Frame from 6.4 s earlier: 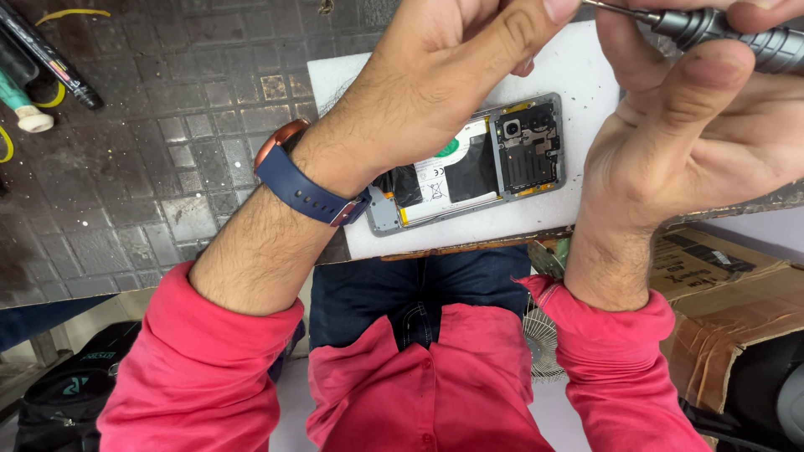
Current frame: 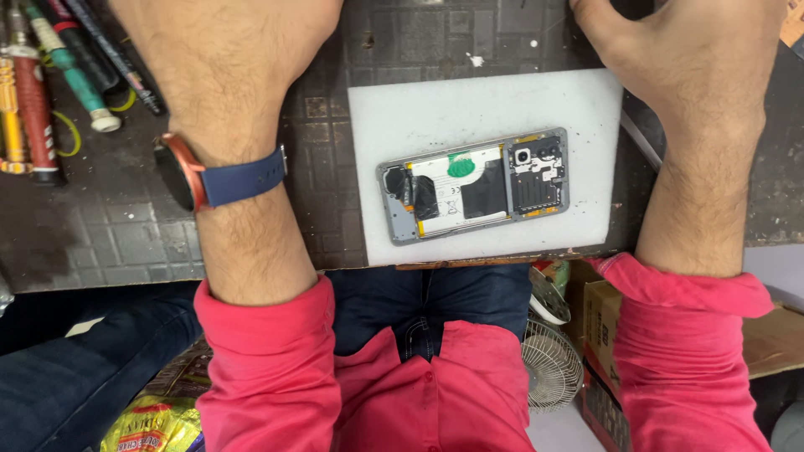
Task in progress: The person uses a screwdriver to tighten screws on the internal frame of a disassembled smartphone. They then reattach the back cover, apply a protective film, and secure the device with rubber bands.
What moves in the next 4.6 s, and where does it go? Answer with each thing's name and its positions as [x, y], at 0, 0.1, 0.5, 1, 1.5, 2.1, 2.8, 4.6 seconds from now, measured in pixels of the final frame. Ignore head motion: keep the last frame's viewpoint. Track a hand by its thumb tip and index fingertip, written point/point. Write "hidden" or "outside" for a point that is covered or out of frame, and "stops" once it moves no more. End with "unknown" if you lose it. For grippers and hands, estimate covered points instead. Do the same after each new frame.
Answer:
gray precision screwdriver: hidden hidden hidden hidden hidden [536, 18] [537, 24] [375, 172]
right hand: [612, 8]/[641, 5] [609, 7]/[640, 4] [613, 7]/[643, 6] [736, 11]/[697, 16] [652, 53]/[642, 46] [624, 45]/[646, 21] [605, 33]/outside [439, 234]/[384, 155]

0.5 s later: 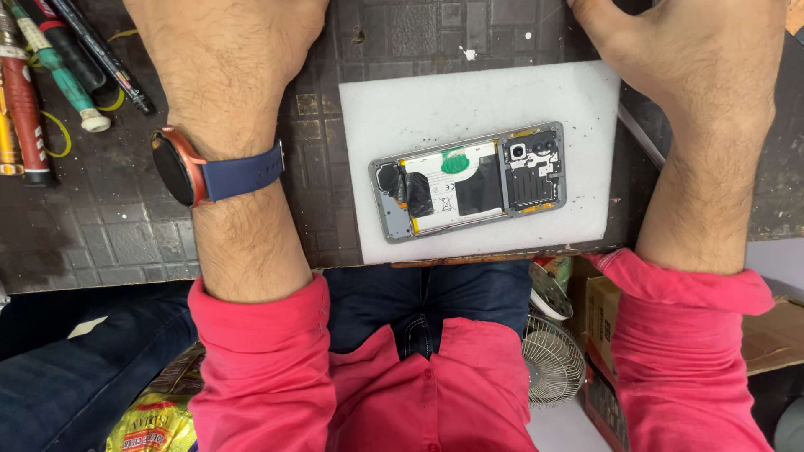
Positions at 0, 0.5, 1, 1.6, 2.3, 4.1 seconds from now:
gray precision screwdriver: hidden hidden hidden [532, 12] [532, 18] [366, 172]
right hand: outside [736, 3]/[697, 9] [650, 47]/[640, 40] [622, 40]/[644, 15] [602, 27]/outside [432, 235]/[376, 154]

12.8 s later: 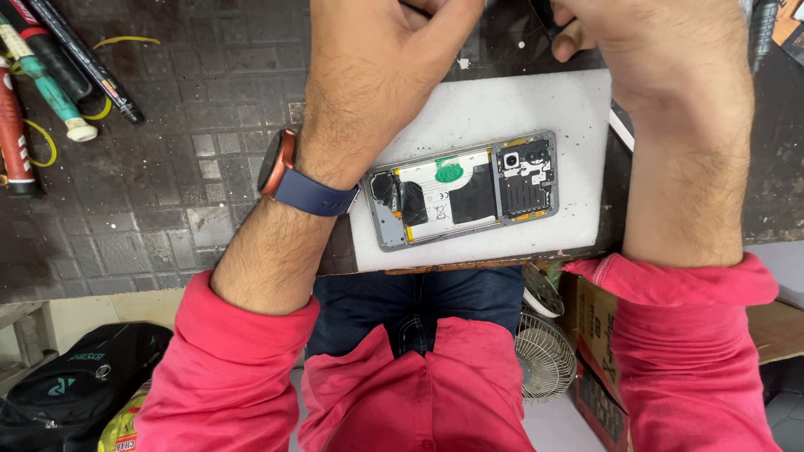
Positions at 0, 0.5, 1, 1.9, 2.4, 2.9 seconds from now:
SIM tray with red and white card: hidden hidden [510, 33] [439, 137] [453, 159] [459, 164]
left hand: outside/[445, 38] outside/[463, 10] [494, 38]/[501, 5] [430, 147]/[428, 118] [444, 165]/[438, 122] [445, 156]/[438, 121]
right hand: outside outside [533, 35]/[535, 16] [488, 65]/[483, 63] [459, 145]/[448, 110] [463, 150]/[446, 109]

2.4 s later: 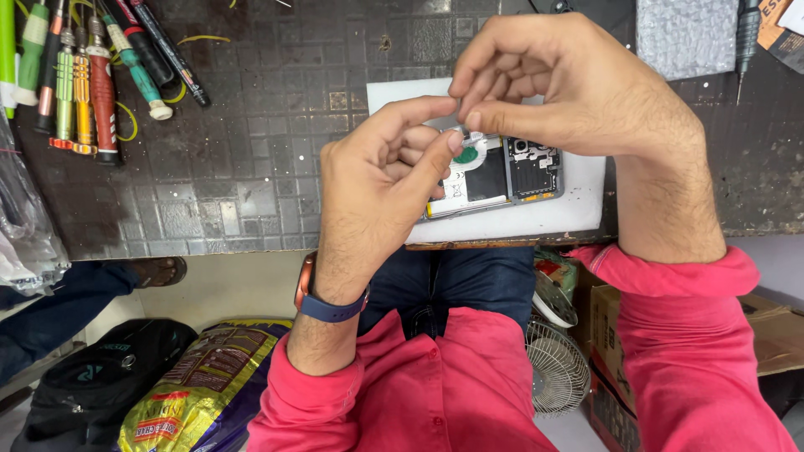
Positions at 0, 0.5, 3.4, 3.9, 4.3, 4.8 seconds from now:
smartphone with exposed internals: [479, 175] [479, 175] [490, 290] [473, 192] stops
SIM tray with red and white card: [465, 134] [470, 141] hidden [477, 62] [474, 76] [470, 87]
left hand: [456, 139]/[451, 103] [457, 130]/[451, 102] [475, 301]/[465, 285] [458, 208]/[454, 192] [455, 214]/[452, 198] [453, 214]/[451, 197]

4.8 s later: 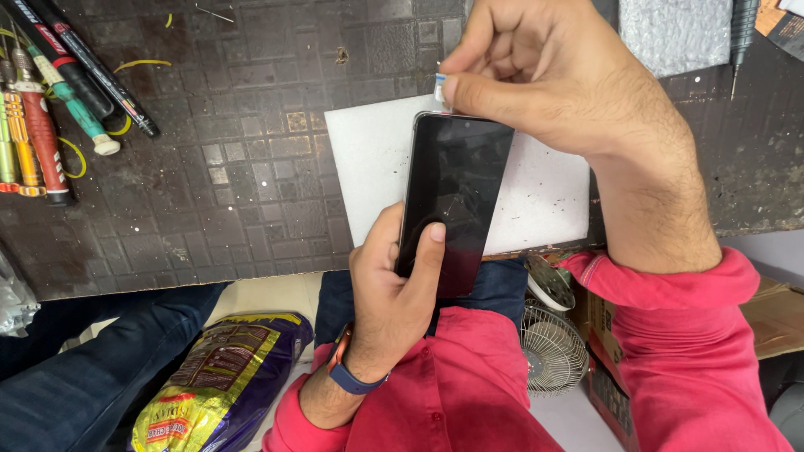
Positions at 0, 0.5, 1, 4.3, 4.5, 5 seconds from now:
smartphone with exposed internals: [455, 203] [457, 209] [464, 206] [472, 191] [465, 190] [473, 199]
gold phone back cover: hidden hidden hidden hidden [533, 137] [490, 201]
left hand: [436, 226]/[434, 205] [437, 227]/[436, 211] [441, 226]/[439, 206] [411, 149]/[499, 131] [412, 151]/[491, 139] [452, 177]/[493, 145]
right hand: [448, 85]/[453, 72] [451, 106]/[459, 97] [455, 103]/[473, 102] unknown

